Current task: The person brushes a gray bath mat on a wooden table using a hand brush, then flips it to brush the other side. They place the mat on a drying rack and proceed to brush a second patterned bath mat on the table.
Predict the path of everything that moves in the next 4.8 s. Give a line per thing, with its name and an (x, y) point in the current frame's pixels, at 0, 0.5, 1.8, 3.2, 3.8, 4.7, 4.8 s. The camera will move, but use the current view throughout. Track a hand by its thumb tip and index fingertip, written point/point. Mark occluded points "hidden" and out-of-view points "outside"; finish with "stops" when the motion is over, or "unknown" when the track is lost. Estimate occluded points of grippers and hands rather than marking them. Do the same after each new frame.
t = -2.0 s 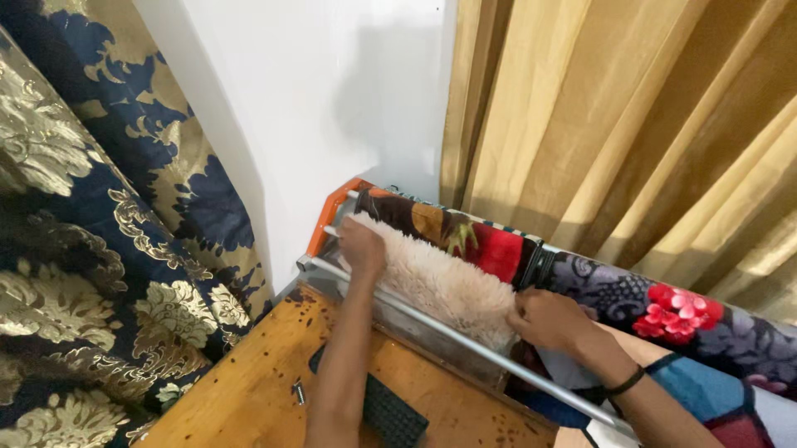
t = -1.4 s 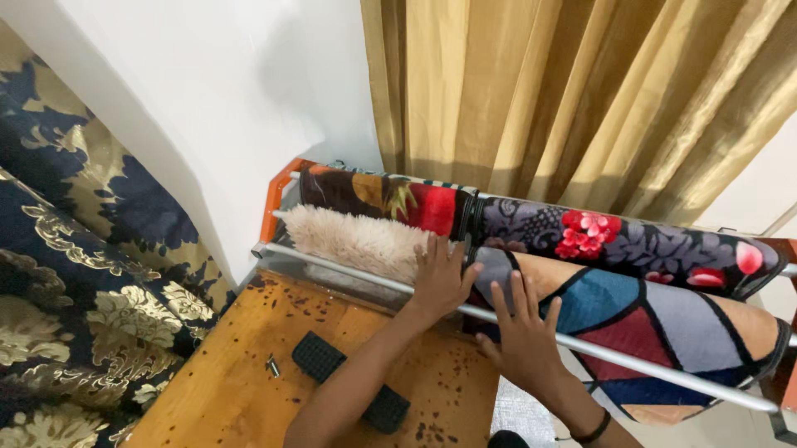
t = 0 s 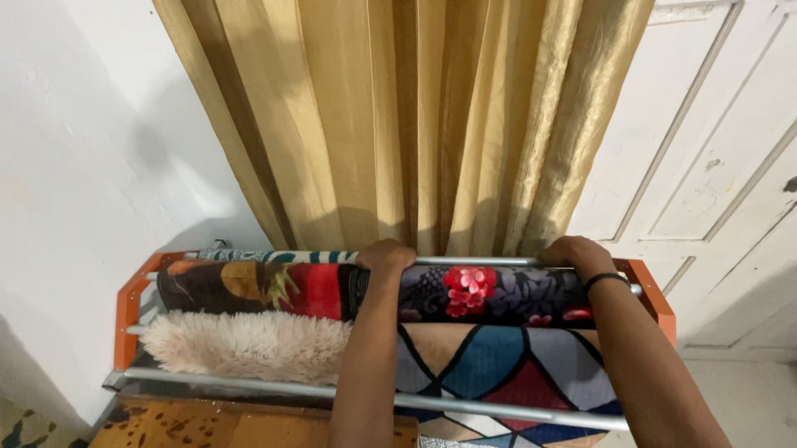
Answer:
teal leaf-patterned bath mat: (276, 256) (276, 256) (269, 233) (286, 224) (256, 249) hidden outside
metal drying rack with orange ends: (396, 326) (398, 309) outside stops
left hand: (407, 255)/(395, 256) (411, 250)/(402, 247) (216, 237)/(213, 242) (197, 212)/(197, 225) (116, 175)/(124, 181) unknown
right hand: (539, 258)/(555, 260) (524, 257)/(537, 248) (347, 249)/(356, 236) (389, 196)/(381, 203) (403, 173)/(389, 181) (302, 433)/(252, 432) outside

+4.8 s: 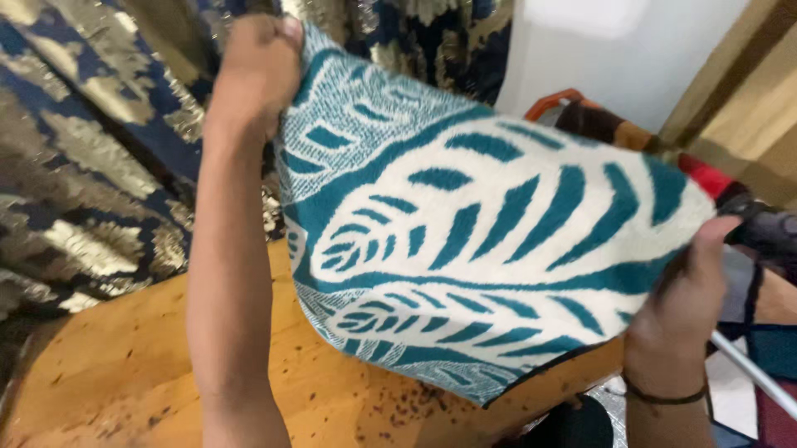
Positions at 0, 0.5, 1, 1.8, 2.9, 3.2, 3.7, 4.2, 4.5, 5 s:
teal leaf-patterned bath mat: (473, 236) (451, 299) (402, 343) (402, 336) (367, 337) (377, 332) (392, 318) (373, 342) stops
black hand brush: (536, 251) (536, 251) (536, 251) (536, 251) (536, 251) (536, 251) (536, 251) (531, 243) (525, 240) (188, 411)
left hand: (292, 21)/(291, 39) (391, 175)/(384, 188) (313, 241)/(306, 238) (311, 362)/(305, 370) (199, 356)/(190, 351) (214, 356)/(189, 355) (233, 346)/(211, 346) (239, 357)/(232, 346) (237, 366)/(231, 352) (229, 343)/(225, 332)
right hand: (728, 215)/(663, 191) (551, 339)/(535, 315) (488, 376)/(492, 389) (421, 251)/(427, 242) (463, 205)/(460, 187) (474, 208)/(483, 209) (496, 206)/(505, 203) (536, 212)/(565, 178) (532, 208)/(551, 174) (243, 348)/(248, 309)

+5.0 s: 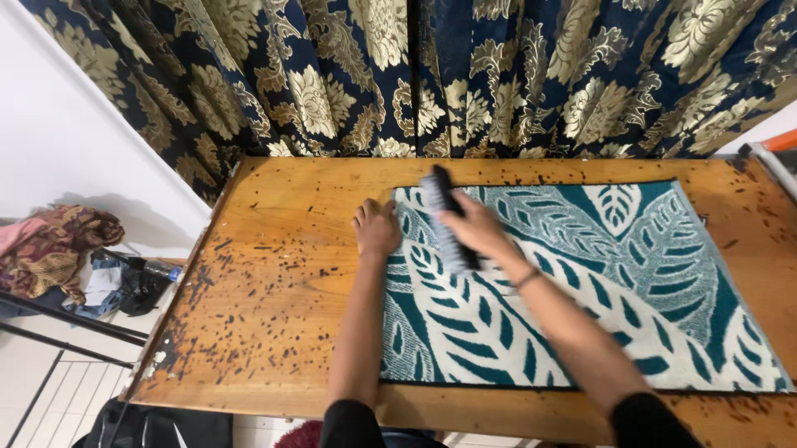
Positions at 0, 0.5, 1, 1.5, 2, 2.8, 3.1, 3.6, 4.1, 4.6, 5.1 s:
black hand brush: (451, 220) (429, 215) (563, 217) (730, 226) (478, 236) (479, 257) (594, 267) (766, 261) (439, 286) (455, 297) (609, 318)
left hand: (395, 213)/(394, 204) (398, 211)/(395, 203) (399, 212)/(395, 204) (400, 210)/(398, 203) (392, 231)/(395, 220) stops
right hand: (442, 217)/(451, 192) (416, 210)/(436, 195) (544, 212)/(560, 198) (698, 212)/(727, 205) (461, 227)/(478, 204) (456, 251)/(474, 229) (567, 258)/(586, 238) (721, 244)/(767, 238) (420, 281)/(436, 255) (424, 294)/(455, 264) (575, 308)/(597, 283)

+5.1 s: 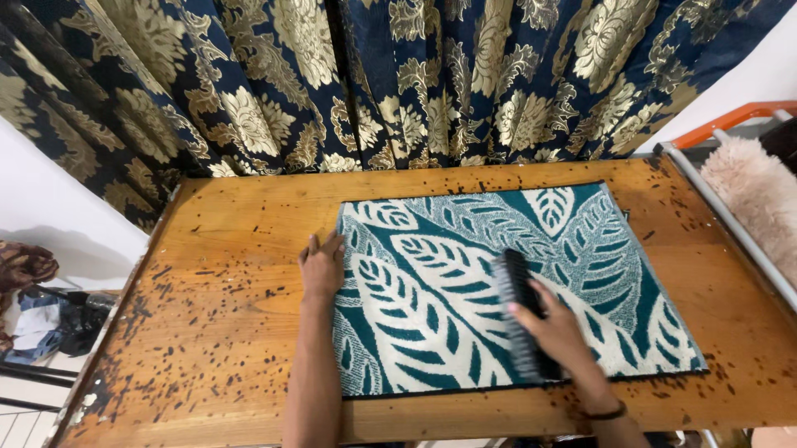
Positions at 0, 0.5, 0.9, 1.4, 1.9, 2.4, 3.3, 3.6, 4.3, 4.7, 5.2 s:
black hand brush: (526, 314) (660, 311) (487, 298) (353, 359) (452, 345) (638, 347) (356, 356) (353, 356) (552, 346) (657, 351) (687, 315)
right hand: (510, 307)/(531, 280) (651, 299)/(674, 286) (480, 294)/(495, 272) (337, 362)/(369, 323) (435, 353)/(452, 316) (629, 347)/(641, 318) (346, 350)/(369, 312) (337, 361)/(366, 321) (536, 345)/(551, 314) (649, 345)/(663, 320) (669, 301)/(712, 292)

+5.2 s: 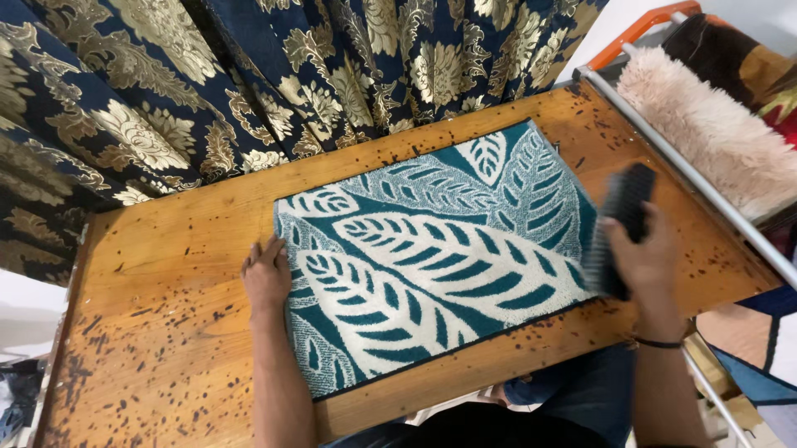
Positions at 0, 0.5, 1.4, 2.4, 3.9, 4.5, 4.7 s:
black hand brush: (620, 231) (305, 280) (405, 247) (561, 182) (499, 193) (560, 162) (460, 172)
right hand: (602, 223)/(638, 205) (292, 285)/(312, 242) (389, 245)/(404, 219) (539, 186)/(571, 157) (489, 187)/(498, 171) (544, 154)/(569, 137) (451, 170)/(463, 149)

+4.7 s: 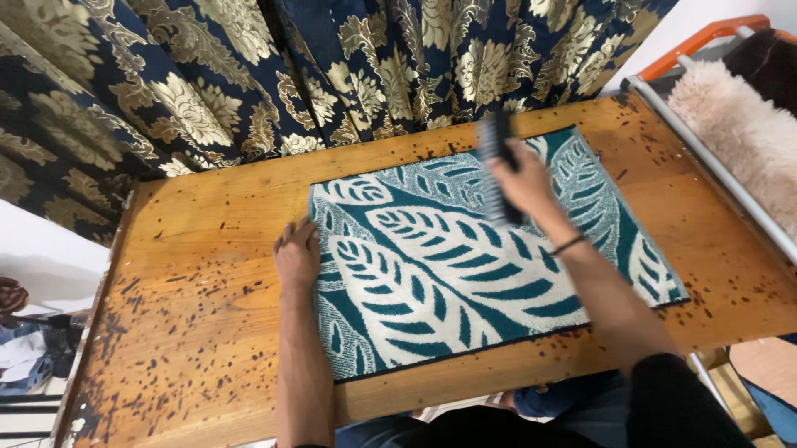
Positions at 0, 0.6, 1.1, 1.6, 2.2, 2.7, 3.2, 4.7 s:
black hand brush: (501, 168) (324, 227) (399, 205) (567, 169) (465, 168) (329, 227) (420, 201) (340, 262)
right hand: (492, 165)/(505, 145) (312, 221)/(328, 203) (381, 201)/(392, 185) (554, 160)/(563, 149) (459, 163)/(471, 145) (313, 219)/(334, 200) (403, 195)/(418, 177) (325, 260)/(348, 233)

